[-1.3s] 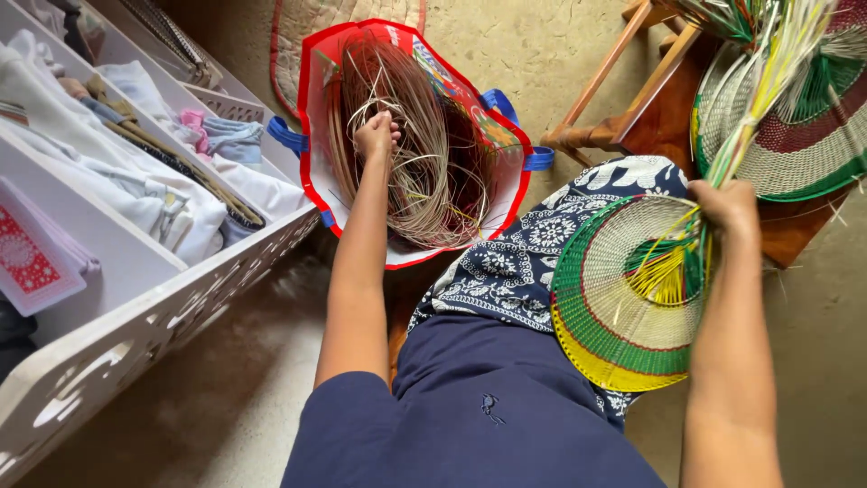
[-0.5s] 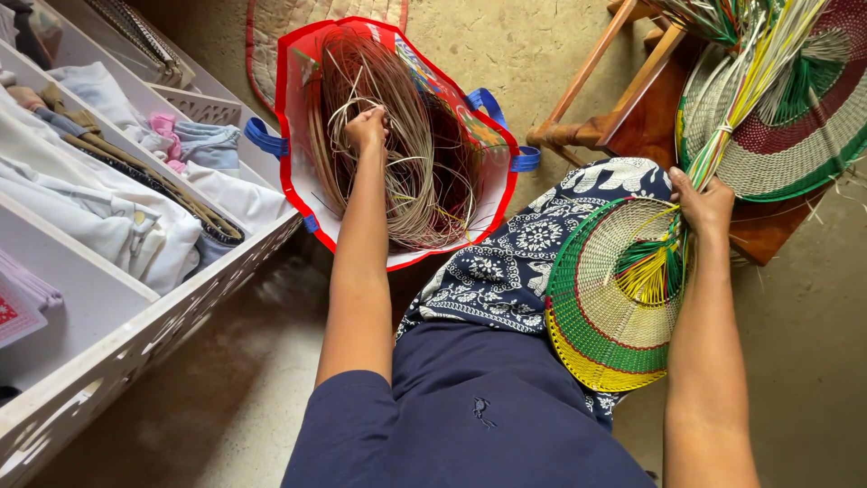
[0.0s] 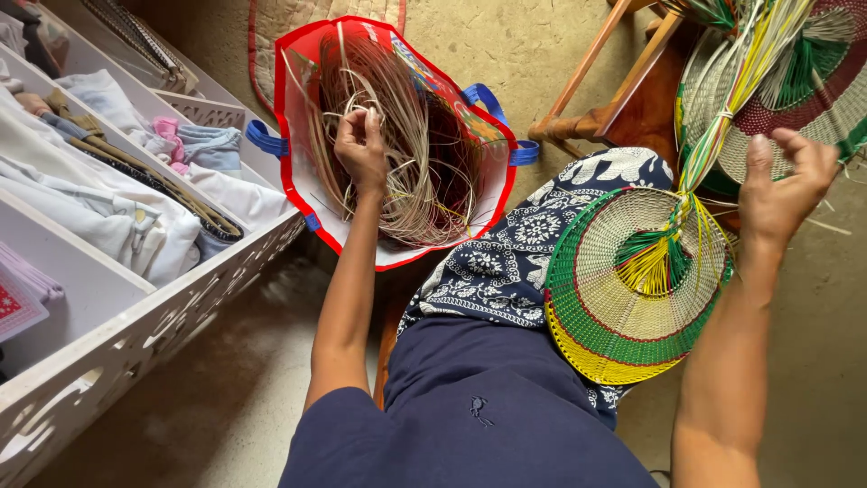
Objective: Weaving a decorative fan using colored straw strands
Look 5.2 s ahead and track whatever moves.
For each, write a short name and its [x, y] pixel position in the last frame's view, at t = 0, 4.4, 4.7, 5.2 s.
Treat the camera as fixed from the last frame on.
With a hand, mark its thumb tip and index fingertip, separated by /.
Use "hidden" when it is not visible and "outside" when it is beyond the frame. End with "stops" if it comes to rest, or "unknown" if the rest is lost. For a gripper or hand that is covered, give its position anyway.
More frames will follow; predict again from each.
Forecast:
long pale straw strand: [363, 111] [619, 337] [591, 331] [731, 411]
left hand: [374, 113]/[373, 115] [666, 382]/[670, 376] [650, 392]/[653, 384] [534, 185]/[527, 187]
right hand: [753, 138]/[771, 137] [727, 450]/[743, 424] [665, 407]/[666, 397] unknown

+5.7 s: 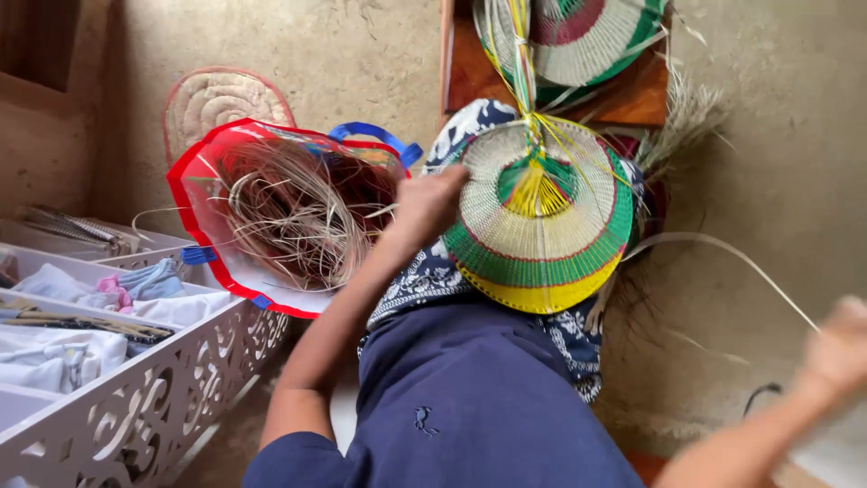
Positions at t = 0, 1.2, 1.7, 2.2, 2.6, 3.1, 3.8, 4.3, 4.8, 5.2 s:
round woven fan with green and yellow rim: [536, 195] [536, 195] [536, 195] [536, 195] [536, 195] [536, 195] [532, 214] [528, 215] [525, 214] [521, 213]
long pale straw strand: [677, 237] [683, 301] [550, 267] [553, 260] [565, 267] [537, 259] [528, 269] stops
left hand: [448, 184]/[460, 178] [427, 189]/[435, 187] [538, 255]/[528, 261] [428, 180]/[426, 186] [552, 259]/[559, 240] [532, 121]/[536, 100] [528, 80]/[493, 67] [537, 104]/[494, 76] [527, 124]/[491, 77] [521, 130]/[493, 87]
right hand: [813, 276]/[819, 265] [818, 361]/[830, 358] [560, 270]/[555, 276] [630, 275]/[622, 291] [570, 269]/[562, 275] [540, 265]/[529, 261] [529, 274]/[523, 268] [527, 273]/[521, 267] [522, 272]/[521, 265] [522, 266]/[514, 265]

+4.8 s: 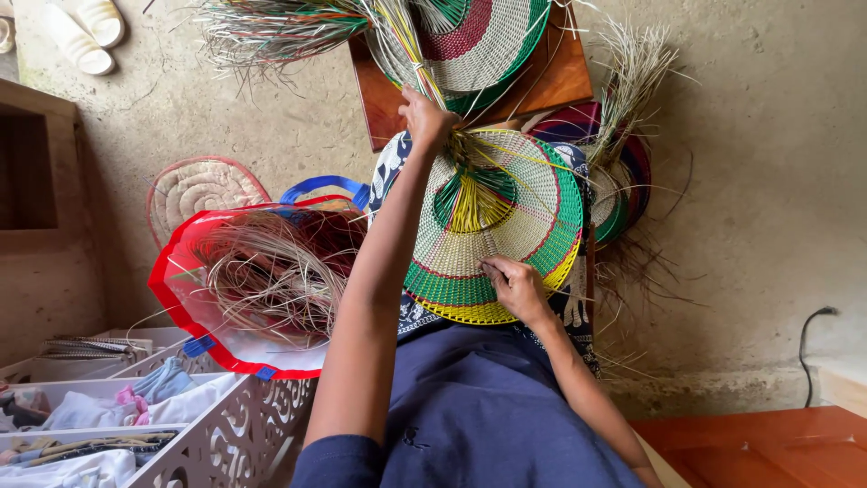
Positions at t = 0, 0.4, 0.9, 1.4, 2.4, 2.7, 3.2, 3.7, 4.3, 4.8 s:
round woven fan with green and yellow rim: [474, 209] [472, 207] [476, 204] [508, 248] [519, 249] [520, 249] [519, 246] [523, 249] [536, 252] [496, 251]
long pale straw strand: [485, 266] [482, 265] [504, 278] [663, 179] [652, 174] [665, 165] [693, 183] [698, 183] [664, 214] [526, 235]
left hand: [451, 119]/[401, 86] [451, 125]/[409, 94] [447, 114]/[409, 75] [552, 165]/[544, 41] [551, 192]/[586, 157] [569, 189]/[585, 162] [564, 193]/[563, 170] [572, 189]/[557, 174] [572, 170]/[589, 149] [500, 161]/[497, 157]
right hand: [483, 269]/[480, 263] [480, 264]/[473, 265] [514, 284]/[500, 282] [691, 193]/[687, 180] [556, 198]/[571, 191] [559, 202]/[573, 203] [586, 211]/[584, 219] [585, 215]/[600, 210] [662, 215]/[664, 206] [525, 241]/[510, 236]

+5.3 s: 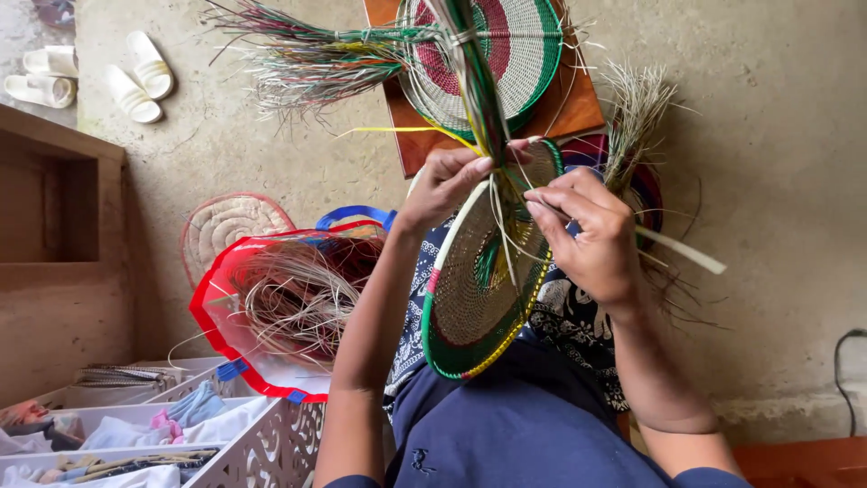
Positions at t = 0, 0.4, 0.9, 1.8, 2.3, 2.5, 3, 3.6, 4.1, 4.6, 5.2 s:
round woven fan with green and yellow rim: [493, 258] [508, 261] [512, 256] [505, 240] [502, 245] [508, 250] [509, 250] [515, 255] [534, 245] [549, 265] [541, 264]
long pale straw strand: [545, 203] [565, 180] [588, 173] [621, 100] [551, 190] [547, 193] [544, 186] [554, 168] [601, 190] [677, 177] [612, 156]
left hand: [497, 150]/[504, 170] [521, 168]/[537, 168] [539, 175]/[550, 171] [520, 165]/[517, 177] [511, 188]/[520, 182] [507, 187]/[519, 182] [506, 191]/[518, 182] [520, 199]/[523, 191] [547, 160]/[532, 165] [568, 189]/[570, 186] [540, 179]/[557, 171]
right hand: [533, 196]/[524, 194] [542, 184]/[546, 181] [565, 180]/[565, 179] [627, 123]/[572, 113] [530, 206]/[537, 198] [535, 199]/[539, 199] [536, 193]/[534, 184] [537, 168]/[525, 162] [580, 225]/[609, 211] [660, 168]/[667, 170] [623, 191]/[607, 205]

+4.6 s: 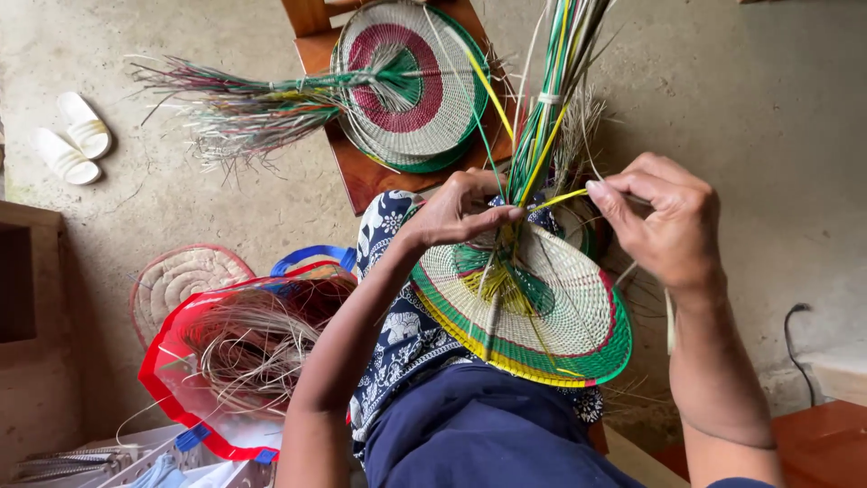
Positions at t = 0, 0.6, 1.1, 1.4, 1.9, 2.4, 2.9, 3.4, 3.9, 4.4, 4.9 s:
round woven fan with green and yellow rim: [507, 289] [500, 289] [452, 278] [390, 264] [423, 277] [443, 281] [443, 279] [427, 277] [456, 270] [471, 278] [474, 278]
long pale straw strand: [610, 197] [547, 184] [483, 142] [558, 155] [581, 199] [437, 130] [452, 118] [413, 256] [615, 261] [496, 189] [514, 207]
left hand: [515, 215]/[517, 211] [488, 207]/[504, 198] [426, 195]/[441, 180] [363, 188]/[394, 170] [395, 192]/[418, 177] [437, 206]/[451, 195] [434, 209]/[449, 201] [423, 211]/[420, 209] [440, 201]/[452, 179] [468, 217]/[479, 188] [470, 202]/[482, 192]
right hand: [593, 190]/[600, 191] [561, 216]/[549, 229] [504, 169]/[483, 149] [627, 130]/[609, 143] [569, 167]/[554, 151] [414, 148]/[435, 143] [439, 157]/[441, 159] [422, 284]/[420, 283] [648, 224]/[648, 212] [496, 193]/[497, 195] [504, 211]/[496, 184]

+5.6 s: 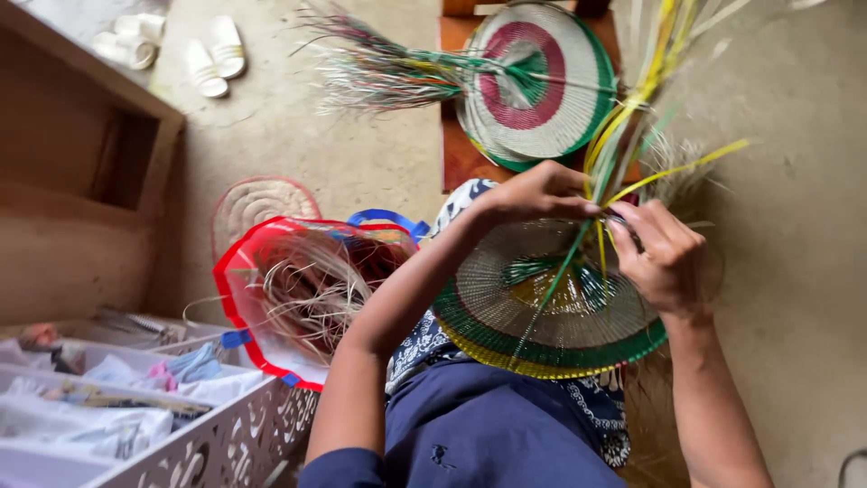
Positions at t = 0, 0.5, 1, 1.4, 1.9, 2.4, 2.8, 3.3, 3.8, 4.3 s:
left hand: [592, 212]/[594, 211] [589, 212]/[596, 211] [586, 207]/[588, 212] [587, 208]/[591, 210] [586, 211]/[593, 205] [585, 211]/[596, 206] [583, 218]/[593, 214] [608, 234]/[611, 220] [625, 246]/[598, 238] [592, 218]/[590, 211]
right hand: [611, 219]/[608, 206] [609, 213]/[606, 207] [616, 215]/[614, 213] [603, 210]/[607, 210] [604, 213]/[607, 211] [607, 218]/[608, 213] [613, 222]/[610, 210] [630, 189]/[620, 163] [559, 179]/[563, 184] [622, 230]/[612, 215]

